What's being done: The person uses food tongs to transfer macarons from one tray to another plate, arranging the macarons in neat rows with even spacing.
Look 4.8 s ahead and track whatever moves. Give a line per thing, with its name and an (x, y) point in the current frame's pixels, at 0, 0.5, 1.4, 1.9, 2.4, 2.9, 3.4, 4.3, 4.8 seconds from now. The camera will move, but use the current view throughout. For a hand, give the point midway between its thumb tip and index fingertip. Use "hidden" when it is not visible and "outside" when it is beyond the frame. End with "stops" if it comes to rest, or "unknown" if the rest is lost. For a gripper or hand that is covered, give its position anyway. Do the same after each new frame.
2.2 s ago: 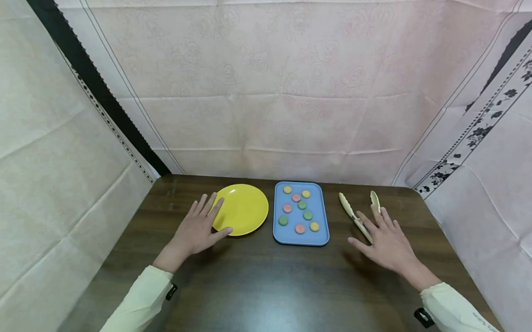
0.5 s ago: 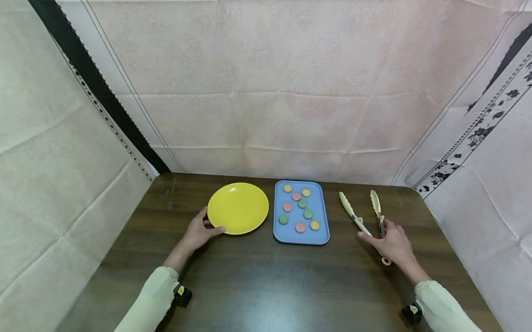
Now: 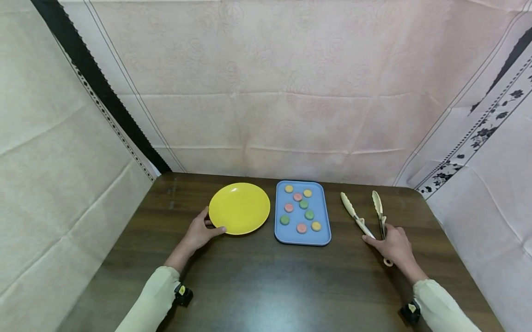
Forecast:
cream food tongs: (369, 226) (369, 219) (377, 210) (366, 214) (357, 227) (351, 230) (347, 229) (345, 228) (330, 210)
yellow macaron: (316, 226) (316, 226) (316, 226) (316, 226) (316, 226) (316, 226) (317, 225) (315, 222) (301, 201)
right hand: (371, 235) (376, 228) (389, 222) (378, 224) (368, 232) (362, 235) (360, 234) (358, 233) (341, 218)

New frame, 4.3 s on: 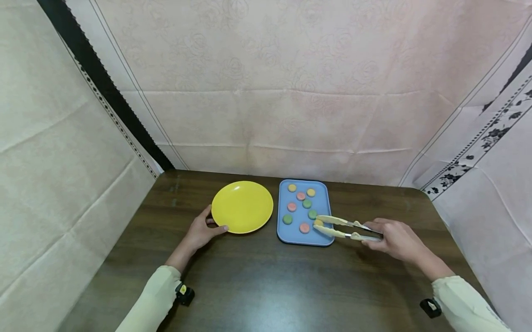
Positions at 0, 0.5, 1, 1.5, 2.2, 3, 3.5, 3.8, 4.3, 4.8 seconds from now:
cream food tongs: (350, 230) (335, 211) (316, 205) (299, 196) (265, 191) (257, 195) (260, 192) (274, 188) (313, 200) (328, 224)
yellow macaron: (318, 222) (304, 201) (286, 197) (271, 190) (239, 187) (235, 193) stops
right hand: (362, 234) (345, 218) (327, 211) (309, 200) (274, 195) (266, 197) (270, 195) (285, 192) (325, 206) (341, 228)

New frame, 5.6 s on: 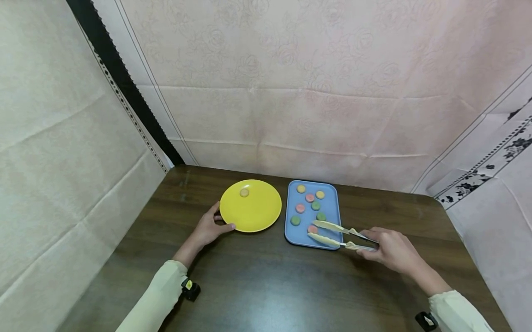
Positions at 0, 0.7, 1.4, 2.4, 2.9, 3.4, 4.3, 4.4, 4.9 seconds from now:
cream food tongs: (345, 238) (344, 235) (313, 207) (282, 194) (278, 196) (279, 195) (340, 211) (344, 215) (353, 229)
pink macaron: (313, 230) (311, 225) (283, 198) (257, 187) (255, 190) stops
right hand: (356, 243) (355, 239) (325, 213) (292, 199) (287, 201) (289, 201) (351, 218) (356, 223) (363, 235)

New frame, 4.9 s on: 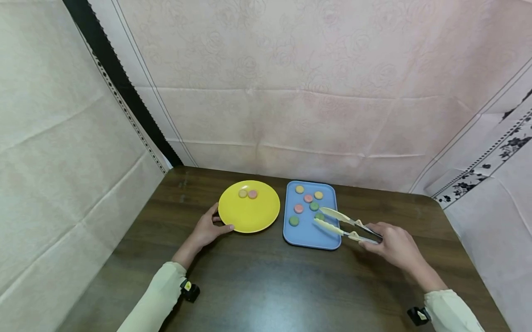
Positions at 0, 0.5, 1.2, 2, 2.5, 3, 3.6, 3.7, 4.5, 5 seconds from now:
cream food tongs: (351, 229) (350, 229) (345, 222) (309, 199) (293, 195) (287, 196) (290, 194) (293, 194) (326, 218) (327, 230)
green macaron: (319, 217) (320, 217) (314, 207) (280, 188) (268, 188) (263, 191) stops
right hand: (361, 235) (360, 237) (354, 229) (319, 205) (303, 201) (295, 202) (298, 201) (301, 200) (338, 224) (338, 237)

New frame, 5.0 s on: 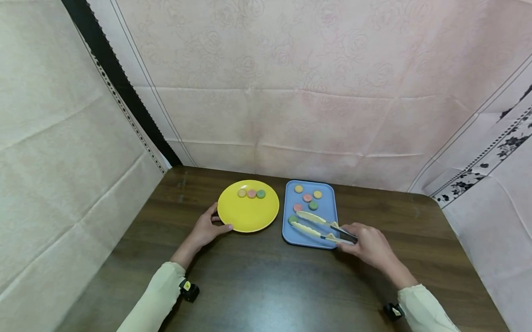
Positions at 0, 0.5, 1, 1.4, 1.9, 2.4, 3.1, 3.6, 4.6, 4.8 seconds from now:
cream food tongs: (326, 230) (324, 230) (324, 227) (316, 216) (286, 200) (268, 200) (265, 205) (281, 196) (344, 203) (347, 207)
green macaron: (293, 219) (293, 219) (293, 216) (285, 204) (257, 193) (242, 195) (241, 201) stops
right hand: (337, 237) (334, 237) (335, 235) (326, 222) (297, 206) (279, 206) (276, 208) (293, 201) (354, 209) (359, 215)

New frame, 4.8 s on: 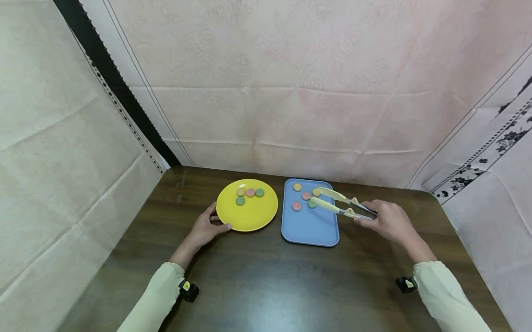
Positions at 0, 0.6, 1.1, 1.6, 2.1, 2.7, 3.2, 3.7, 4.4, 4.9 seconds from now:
cream food tongs: (346, 205) (341, 210) (341, 213) (341, 212) (343, 206) (339, 197) (319, 191) (294, 192) (275, 202) (274, 204)
green macaron: (312, 204) (312, 204) (312, 203) (312, 201) (314, 194) (307, 186) (287, 182) (266, 186) (252, 198) (250, 201)
right hand: (358, 212) (352, 219) (351, 220) (351, 220) (354, 214) (350, 204) (329, 198) (305, 199) (286, 206) (284, 209)

